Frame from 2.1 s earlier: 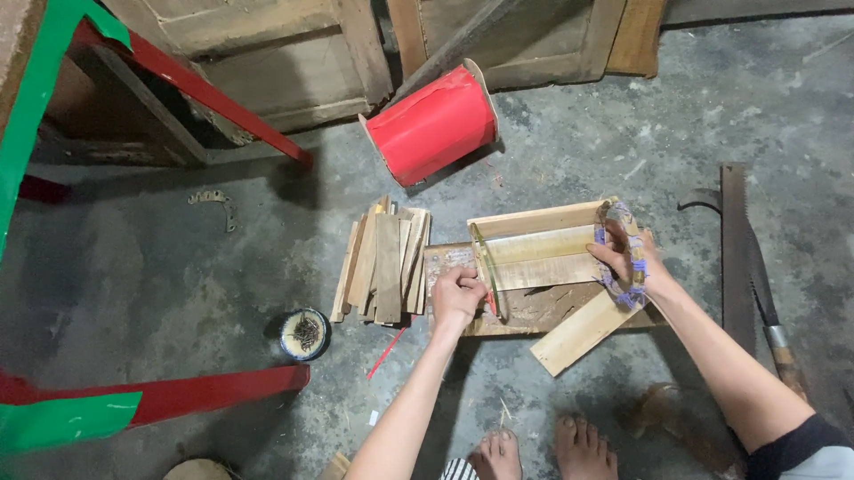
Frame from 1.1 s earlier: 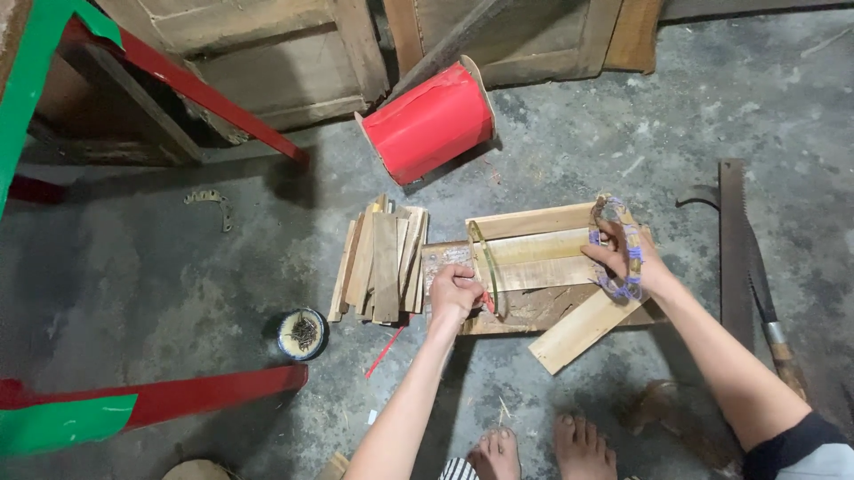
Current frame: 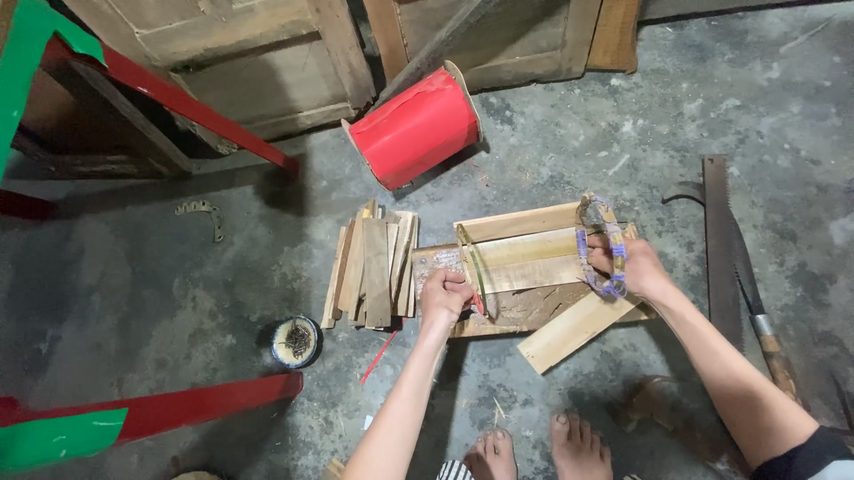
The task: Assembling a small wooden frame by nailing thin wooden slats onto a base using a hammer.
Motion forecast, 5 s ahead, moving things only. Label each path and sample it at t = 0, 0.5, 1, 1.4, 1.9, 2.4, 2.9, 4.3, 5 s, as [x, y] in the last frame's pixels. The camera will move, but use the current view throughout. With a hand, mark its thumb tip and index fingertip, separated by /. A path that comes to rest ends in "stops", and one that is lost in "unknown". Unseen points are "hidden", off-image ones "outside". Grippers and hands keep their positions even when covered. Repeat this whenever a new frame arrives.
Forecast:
right hand: [584, 264]/[590, 251] [587, 258]/[591, 243] [723, 242]/[712, 227] [517, 300]/[503, 286] [484, 293]/[482, 287] [483, 293]/[480, 287] [484, 295]/[483, 291] [488, 297]/[489, 294] [497, 294]/[485, 286]

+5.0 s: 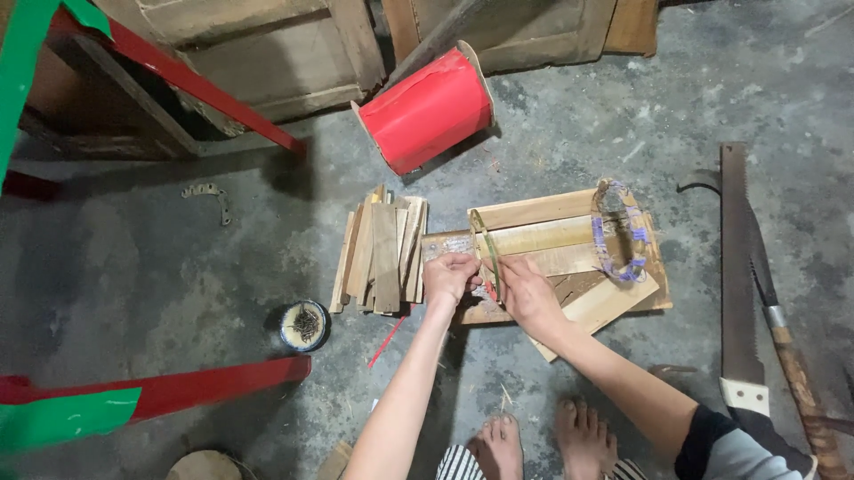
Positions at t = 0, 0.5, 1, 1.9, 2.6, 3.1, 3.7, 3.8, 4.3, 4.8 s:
left hand: [480, 263]/[472, 258] [480, 264]/[472, 259] [480, 265]/[473, 259] [479, 264]/[474, 260] [477, 263]/[474, 260] [476, 266]/[475, 261] [454, 269]/[453, 264] [403, 271]/[401, 268] [314, 324]/[308, 315] [371, 308]/[373, 300]

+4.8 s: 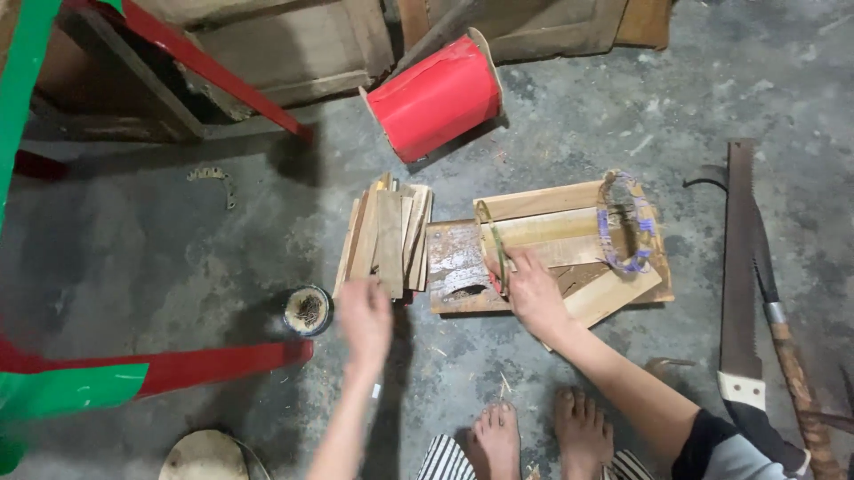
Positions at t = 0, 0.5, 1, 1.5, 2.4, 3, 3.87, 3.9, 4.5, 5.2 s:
wooden slat frame with hoops: [554, 231] [553, 230] [552, 229] [552, 228] [553, 228] [551, 227] [552, 228] [551, 228] [554, 217] [543, 182]
left hand: [374, 293]/[377, 285] [473, 254]/[471, 248] [480, 247]/[473, 214] [482, 245]/[474, 213] [455, 239]/[450, 221] [481, 253]/[477, 248] [476, 258]/[472, 251] [476, 258]/[472, 251] [480, 248]/[475, 242] [457, 212]/[452, 207]
right hand: [511, 283]/[490, 269] [514, 280]/[498, 269] [514, 280]/[503, 273] [514, 287]/[496, 270] [514, 291]/[494, 272] [513, 290]/[496, 272] [630, 229]/[623, 230] [625, 230]/[618, 230] [607, 226]/[608, 213] [624, 194]/[620, 195]

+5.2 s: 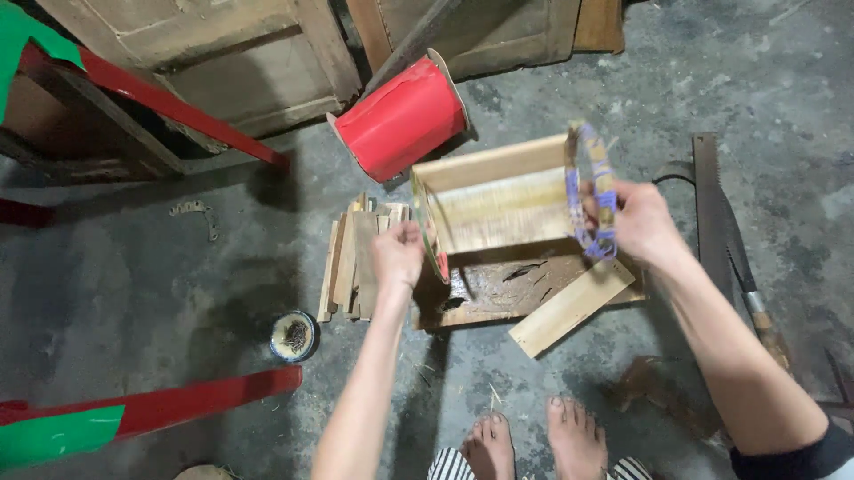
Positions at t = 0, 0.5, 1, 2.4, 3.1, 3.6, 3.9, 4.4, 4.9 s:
wooden slat frame with hoops: [507, 197] [512, 253] [514, 254] [511, 256] [514, 256] [512, 259] [517, 257] stops
wide pale wooden slat: [571, 308] [571, 308] [567, 311] [632, 362] [523, 349] [505, 355] stops
left hand: [428, 233]/[423, 227] [448, 287]/[445, 278] [449, 286]/[445, 278] [448, 286]/[447, 279] [451, 286]/[444, 278] [451, 285]/[443, 277] [454, 284]/[447, 277] [443, 286]/[438, 277] [432, 413]/[420, 382]
right hand: [584, 205]/[582, 205] [575, 252]/[572, 248] [606, 307]/[597, 274] [678, 346]/[647, 330] [552, 377]/[549, 335] [486, 319]/[477, 301] [477, 308]/[474, 304] [478, 303]/[463, 299] [474, 304]/[458, 293]

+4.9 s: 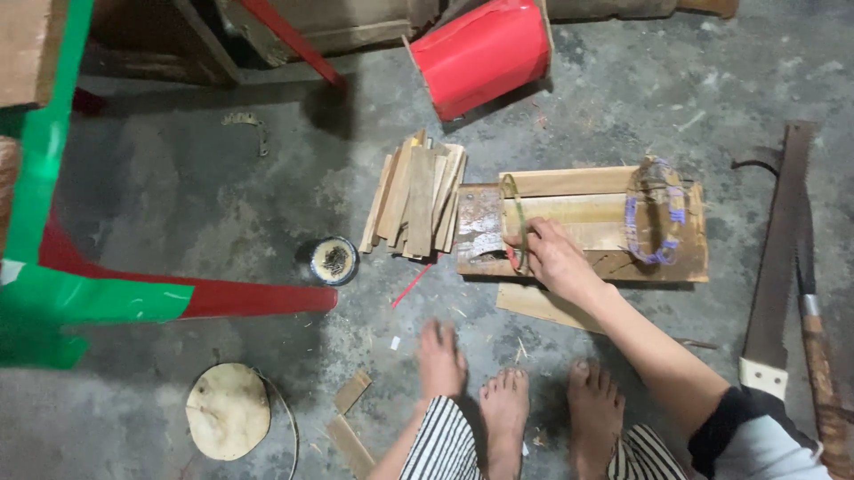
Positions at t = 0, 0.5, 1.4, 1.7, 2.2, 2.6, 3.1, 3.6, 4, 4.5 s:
left hand: [458, 352]/[450, 322] [356, 288]/[358, 281] [340, 259]/[339, 257] [334, 258]/[334, 254] [349, 249]/[350, 245] [328, 251]/[331, 251] [329, 251]/[326, 253] [333, 256]/[328, 257] [340, 261]/[328, 256] [334, 264]/[320, 260]

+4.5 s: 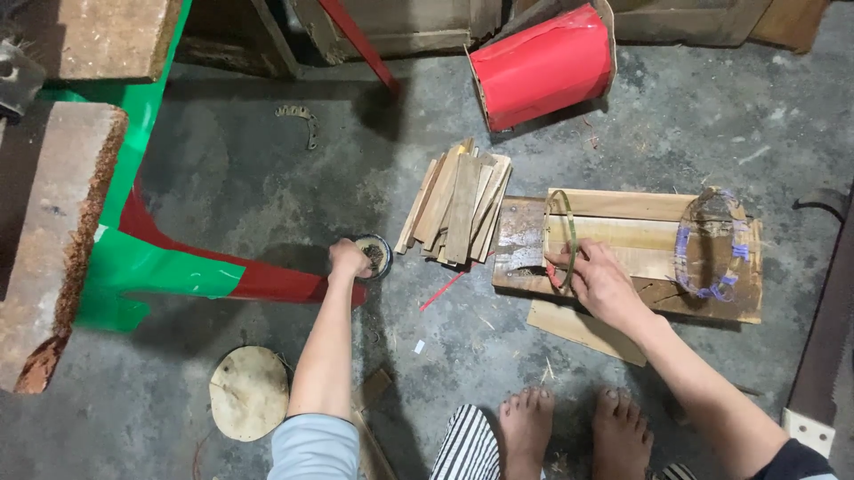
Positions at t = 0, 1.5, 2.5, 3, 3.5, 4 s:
left hand: [367, 262]/[354, 256] [370, 234]/[376, 230] [368, 259]/[373, 259] [363, 252]/[362, 257] stops

